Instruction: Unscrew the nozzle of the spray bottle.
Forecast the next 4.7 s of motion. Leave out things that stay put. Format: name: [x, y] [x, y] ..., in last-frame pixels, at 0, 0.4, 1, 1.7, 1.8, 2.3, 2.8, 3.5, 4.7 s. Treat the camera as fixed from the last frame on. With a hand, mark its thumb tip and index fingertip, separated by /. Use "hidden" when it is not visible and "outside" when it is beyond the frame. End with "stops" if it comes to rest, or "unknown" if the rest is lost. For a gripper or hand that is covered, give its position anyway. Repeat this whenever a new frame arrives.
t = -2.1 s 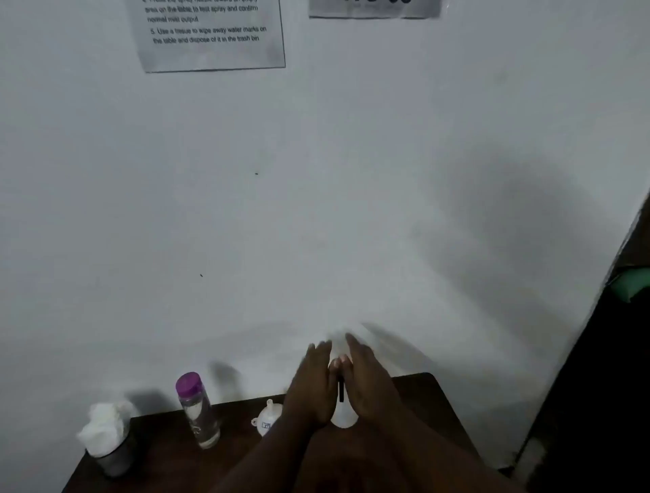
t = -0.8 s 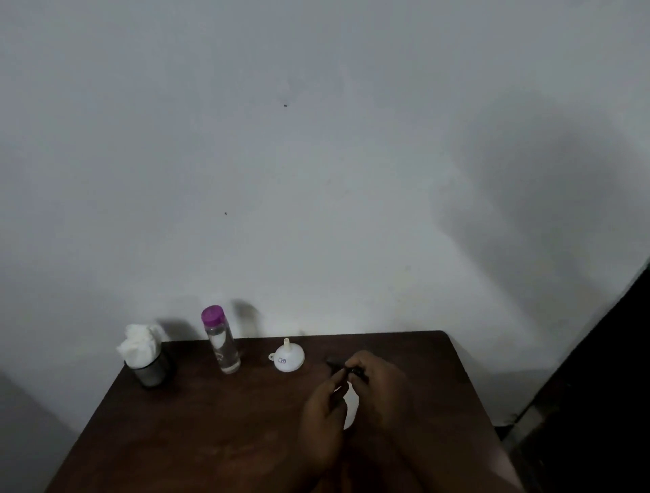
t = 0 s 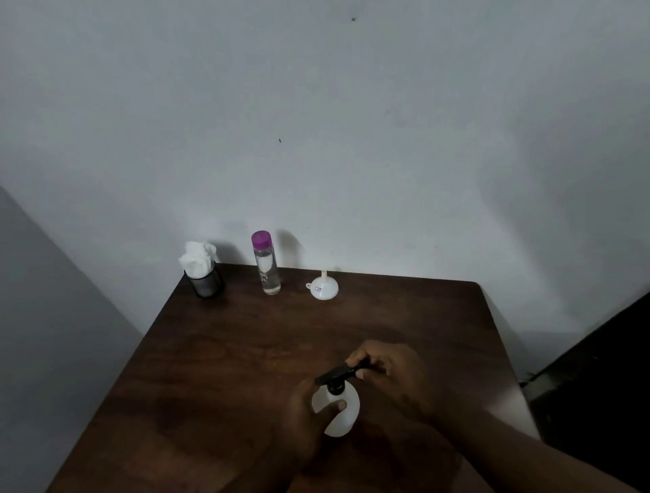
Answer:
white plastic spray bottle body: [338, 412] [339, 425] [355, 474] [363, 485] [360, 482] [363, 481] [365, 475] [376, 481] [375, 470]
black trigger spray nozzle with tube: [340, 375] [342, 393] [366, 383] [364, 385] [361, 382] [349, 372] [349, 365] [354, 361] [356, 350]
left hand: [349, 403]/[332, 385] [349, 418]/[336, 402] [358, 417]/[361, 427] [366, 421]/[364, 429] [363, 422]/[362, 431] [363, 422]/[361, 414] [369, 412]/[359, 374] [370, 410]/[354, 361] [371, 401]/[362, 354]
right hand: [362, 369]/[351, 364] [358, 408]/[365, 411] [346, 414]/[356, 398] [350, 406]/[354, 392] [353, 406]/[350, 390] [355, 399]/[353, 399] [356, 385]/[356, 381] [352, 387]/[363, 377] [371, 371]/[364, 366]

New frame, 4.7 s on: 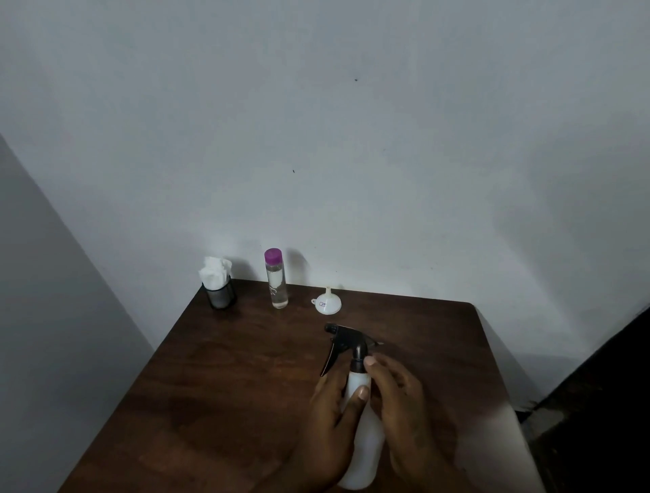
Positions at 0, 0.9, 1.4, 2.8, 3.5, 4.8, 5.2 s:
white plastic spray bottle body: [364, 437] [365, 444] [364, 441] [368, 443] [356, 453] [329, 423] [321, 402]
black trigger spray nozzle with tube: [351, 341] [356, 346] [356, 344] [406, 311] [427, 286] [443, 325] [388, 367]
left hand: [363, 384]/[356, 346] [361, 387]/[363, 354] [359, 386]/[364, 358] [372, 400]/[380, 394] [361, 419]/[368, 412] [334, 404]/[331, 396] [321, 390]/[317, 371]
right hand: [364, 363]/[359, 358] [353, 373]/[361, 366] [350, 369]/[359, 360] [404, 328]/[394, 333] [428, 308]/[419, 308] [441, 340]/[435, 348] [397, 383]/[393, 390]

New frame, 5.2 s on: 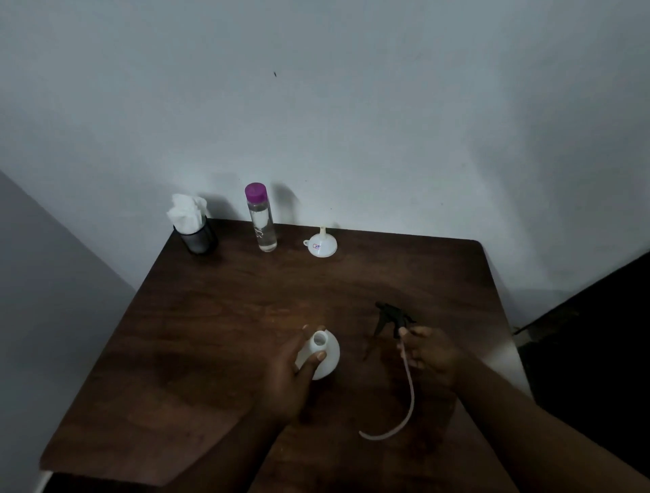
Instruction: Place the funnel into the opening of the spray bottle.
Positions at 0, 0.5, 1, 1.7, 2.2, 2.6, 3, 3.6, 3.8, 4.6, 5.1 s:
black trigger spray nozzle with tube: [393, 316] [381, 337] [377, 338] hidden hidden hidden hidden hidden hidden [377, 341] [377, 341]
small white funnel: [322, 244] [322, 244] [322, 244] [322, 244] [316, 241] [311, 242] [315, 247] [317, 265] [320, 273] [315, 296] [320, 303]
left hand: [321, 349]/[316, 327] [318, 346]/[313, 328] [324, 348]/[309, 320] [297, 252]/[292, 237] [295, 260]/[293, 246] [294, 251]/[292, 238] [281, 253]/[284, 246] [302, 270]/[309, 272] [302, 278]/[309, 278] [296, 303]/[293, 311] [298, 313]/[299, 321]
right hand: [402, 332]/[397, 339] [386, 352]/[393, 353] [387, 341]/[401, 342] [330, 242]/[337, 235] [321, 225]/[319, 224] [322, 227]/[322, 225] [333, 241]/[333, 237] [341, 275]/[339, 274] [352, 275]/[351, 274] [335, 283]/[330, 282] [330, 284]/[324, 289]

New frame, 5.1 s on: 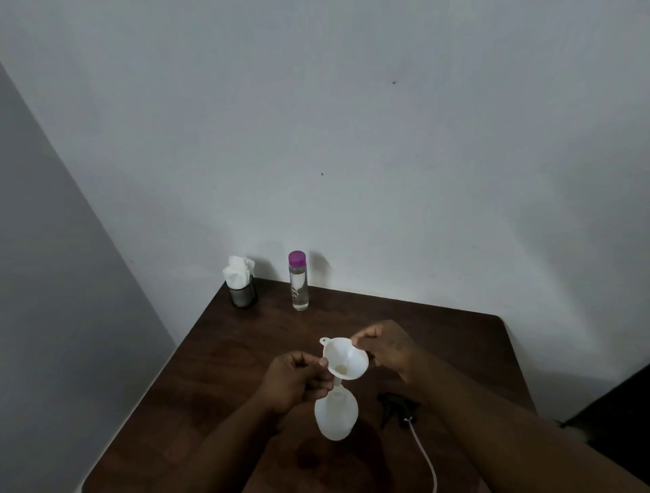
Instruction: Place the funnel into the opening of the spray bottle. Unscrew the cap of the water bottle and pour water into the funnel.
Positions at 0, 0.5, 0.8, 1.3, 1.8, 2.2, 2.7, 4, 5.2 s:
small white funnel: [345, 359] [342, 376] [341, 379] [338, 379] stops
clear water bottle: [299, 287] [299, 287] [299, 287] [299, 287] [299, 287] [299, 287] [302, 286] [323, 386] [415, 407]
purple bottle cap: [297, 259] [297, 259] [297, 259] [297, 259] [297, 259] [297, 259] [300, 259] [327, 325] [440, 360]
left hand: [327, 362]/[327, 370] [327, 384]/[325, 392] [327, 394]/[324, 400] [318, 381]/[317, 398] [288, 316]/[285, 320] [296, 294]/[279, 274] [307, 272]/[304, 261] [344, 359]/[335, 336] [451, 392]/[436, 374]
right hand: [355, 340]/[350, 344] [349, 353]/[344, 356] [343, 356]/[339, 359] [343, 350]/[338, 353] [325, 304]/[327, 303] [300, 282]/[311, 267] [291, 269]/[302, 259] [326, 344]/[307, 304] [440, 371]/[421, 345]

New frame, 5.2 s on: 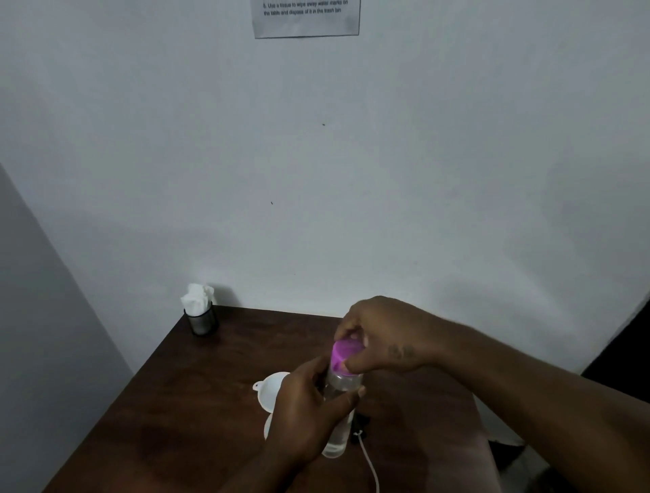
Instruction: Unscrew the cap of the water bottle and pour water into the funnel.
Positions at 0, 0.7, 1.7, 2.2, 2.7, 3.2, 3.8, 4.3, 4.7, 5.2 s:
clear water bottle: [340, 409] [347, 416] [351, 424] [347, 422] [345, 417] [346, 445] [338, 451] [344, 439] [339, 431] [319, 395]
purple bottle cap: [347, 356] [356, 365] [359, 373] [357, 374] [377, 370] [382, 430] [392, 464] [390, 472] stops
left hand: [361, 386]/[350, 371] [370, 396]/[360, 374] [373, 407]/[363, 380] [368, 406]/[361, 380] [364, 412]/[355, 382] [365, 439]/[357, 403] [358, 449]/[349, 411] [359, 439]/[350, 400] [353, 439]/[338, 406] [241, 376]/[243, 372]
right hand: [344, 364]/[333, 344] [341, 364]/[348, 344] [343, 378]/[348, 362] [349, 383]/[349, 359] [379, 384]/[372, 351] [380, 456]/[388, 414] [385, 479]/[392, 442] [353, 483]/[358, 416] [337, 448]/[333, 414] [291, 407]/[302, 369]

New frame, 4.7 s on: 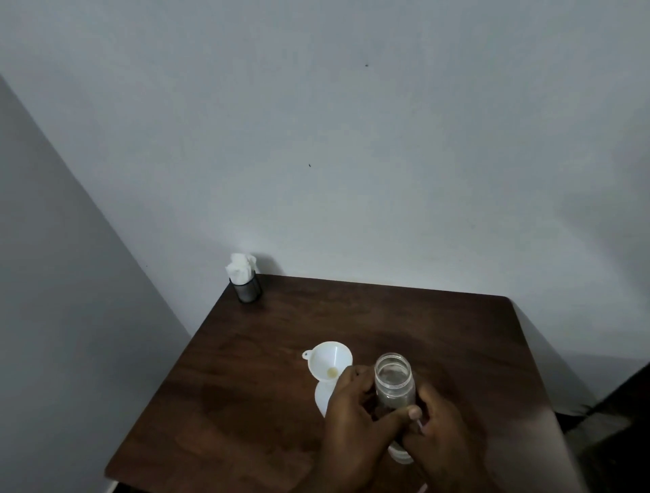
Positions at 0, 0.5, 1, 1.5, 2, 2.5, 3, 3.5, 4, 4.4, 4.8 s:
clear water bottle: [397, 406] [367, 366] [369, 368] [384, 375] [392, 375] [393, 371] [393, 370] [396, 368] [399, 366] stops
left hand: [416, 417]/[397, 382] [290, 344]/[292, 341] [310, 351]/[307, 361] stops
right hand: [399, 425]/[393, 391] [345, 379]/[356, 342] [352, 380]/[350, 348] [362, 387]/[374, 345] [364, 384]/[368, 341] [365, 382]/[366, 339] [364, 383]/[365, 339] [369, 388]/[369, 343] [373, 390]/[373, 346] [371, 380]/[370, 338] [376, 388]/[374, 343]

